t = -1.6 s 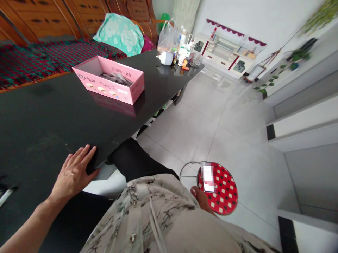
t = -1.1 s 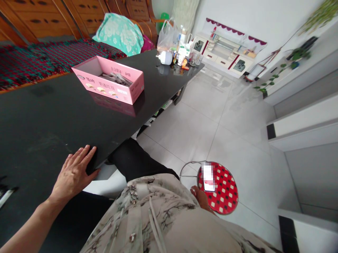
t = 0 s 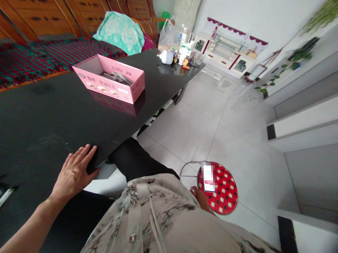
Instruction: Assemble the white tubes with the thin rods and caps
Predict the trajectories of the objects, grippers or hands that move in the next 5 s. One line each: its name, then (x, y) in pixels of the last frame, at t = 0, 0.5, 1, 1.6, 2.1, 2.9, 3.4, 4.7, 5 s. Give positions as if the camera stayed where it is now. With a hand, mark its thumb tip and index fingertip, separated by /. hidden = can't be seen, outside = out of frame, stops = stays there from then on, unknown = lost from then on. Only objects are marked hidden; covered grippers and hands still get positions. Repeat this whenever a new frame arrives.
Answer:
white pen tube: (4, 198) (4, 198) (4, 198) (4, 198) (1, 206) (28, 139) (30, 126) (5, 138) (4, 139)
left hand: (99, 167)/(96, 146) (101, 167)/(97, 147) (97, 165)/(93, 148) (47, 177)/(37, 161) outside/(10, 197) (28, 136)/(35, 132) (10, 133)/outside outside/(9, 134) outside/(7, 135)
right hand: (193, 190)/(191, 192) (192, 189)/(191, 191) (157, 143)/(156, 141) (81, 143)/(80, 139) (49, 151)/(49, 151) (41, 118)/(44, 122) (44, 110)/(51, 115) (27, 126)/(44, 135) (28, 128)/(42, 135)

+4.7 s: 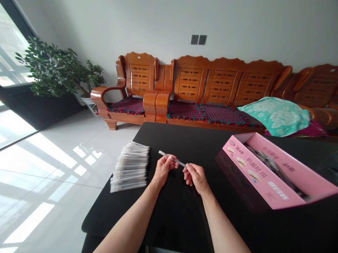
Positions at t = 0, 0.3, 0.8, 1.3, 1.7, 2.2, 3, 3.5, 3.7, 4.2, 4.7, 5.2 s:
white pen tube: (173, 159) (172, 159) (172, 158) (172, 159) (172, 158) (172, 158) (169, 158) (167, 157) (168, 157) (168, 157) (160, 154) (175, 160)
thin ink refill rod: hidden hidden hidden hidden hidden hidden hidden hidden hidden (183, 164) (190, 158) (183, 161)
left hand: (173, 156)/(176, 158) (172, 156)/(175, 158) (172, 156)/(175, 158) (171, 156)/(174, 158) (172, 156)/(174, 158) (172, 156)/(174, 158) (169, 155)/(172, 156) (168, 154)/(171, 155) (168, 154)/(171, 155) (169, 155)/(171, 156) (160, 151)/(163, 152) (177, 160)/(182, 162)
right hand: (188, 164)/(185, 171) (187, 165)/(184, 170) (186, 165)/(183, 170) (186, 166)/(184, 169) (184, 168)/(184, 170) (184, 167)/(184, 170) (185, 168)/(186, 168) (185, 170)/(185, 172) (186, 168)/(185, 168) (186, 166)/(184, 163) (200, 166)/(198, 170) (187, 169)/(184, 167)

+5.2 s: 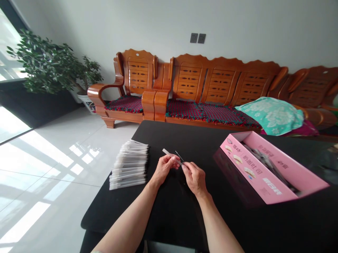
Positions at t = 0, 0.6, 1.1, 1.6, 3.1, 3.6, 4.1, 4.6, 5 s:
white pen tube: (173, 157) (175, 163) (176, 164) (176, 164) (219, 167) (221, 169) stops
left hand: (176, 158)/(180, 160) (171, 154)/(174, 156) (168, 153)/(172, 155) (169, 153)/(173, 156) (172, 161)/(169, 156) (171, 163)/(171, 157) (150, 155)/(155, 148) (142, 154)/(146, 152) (166, 154)/(171, 152)
right hand: (185, 166)/(182, 165) (180, 168)/(178, 173) (180, 168)/(176, 171) (180, 168)/(176, 170) (221, 169)/(220, 165) (186, 162)/(188, 164) (188, 164)/(190, 170) (188, 164)/(189, 169) (190, 163)/(190, 168)

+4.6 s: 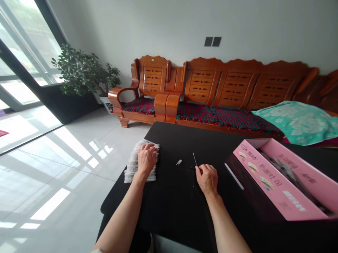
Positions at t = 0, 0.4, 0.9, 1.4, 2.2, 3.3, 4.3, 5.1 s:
white pen tube: hidden (168, 147) (187, 162) (183, 158) (181, 158) (181, 158) (176, 156) (169, 152)
left hand: (154, 153)/(158, 152) (178, 155)/(183, 153) (195, 167)/(199, 166) (183, 156)/(185, 158) (181, 155)/(182, 158) (182, 156)/(183, 158) (178, 153)/(179, 155) (169, 150)/(171, 152)
right hand: (198, 167)/(200, 172) (201, 166)/(200, 171) (200, 168)/(197, 174) (196, 168)/(193, 169) (193, 169)/(192, 169) (193, 168)/(192, 171) (193, 171)/(194, 175) (206, 167)/(205, 171)

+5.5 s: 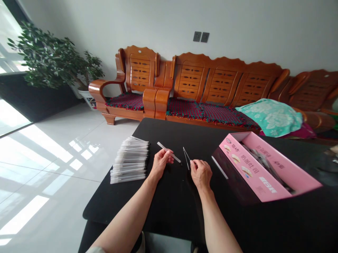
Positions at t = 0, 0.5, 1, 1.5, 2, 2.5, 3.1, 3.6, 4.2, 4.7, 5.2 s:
white pen tube: (169, 153) (174, 156) (177, 162) (175, 161) (176, 162) (176, 161) (176, 161) (187, 159) (210, 164) stops
small white cap: hidden (168, 149) (172, 155) (171, 155) (171, 155) (171, 155) (171, 155) (170, 155) (169, 158) stops
left hand: (171, 151)/(173, 153) (168, 149)/(171, 147) (172, 152)/(176, 154) (171, 152)/(174, 154) (171, 152)/(174, 154) (170, 152)/(173, 153) (171, 152)/(173, 154) (168, 150)/(170, 150) (169, 156)/(169, 152) (161, 150)/(163, 148) (147, 146)/(150, 145)
right hand: (192, 161)/(192, 164) (184, 163)/(182, 165) (180, 166)/(176, 169) (180, 165)/(176, 168) (179, 165)/(175, 168) (178, 164)/(175, 167) (179, 164)/(175, 168) (189, 162)/(187, 160) (214, 164)/(213, 159) (208, 161)/(206, 160) (208, 161)/(206, 160)

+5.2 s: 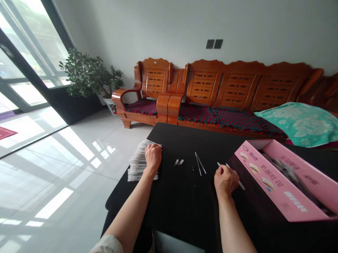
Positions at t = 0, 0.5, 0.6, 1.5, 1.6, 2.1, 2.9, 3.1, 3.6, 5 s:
white pen tube: hidden hidden (154, 146) (187, 164) (191, 159) (183, 157) (182, 157) (182, 157) (182, 157) (179, 156)
left hand: (161, 149)/(163, 148) (162, 148)/(164, 147) (165, 148)/(167, 147) (197, 168)/(200, 163) (195, 167)/(196, 167) (182, 154)/(186, 157) (181, 154)/(184, 157) stops
right hand: (222, 168)/(220, 167) (222, 168)/(220, 167) (222, 167)/(220, 167) (203, 167)/(201, 173) (207, 167)/(202, 169) (198, 168)/(194, 169) (195, 168)/(194, 169) (194, 168)/(195, 167) (195, 168)/(193, 169) (194, 170)/(194, 171)

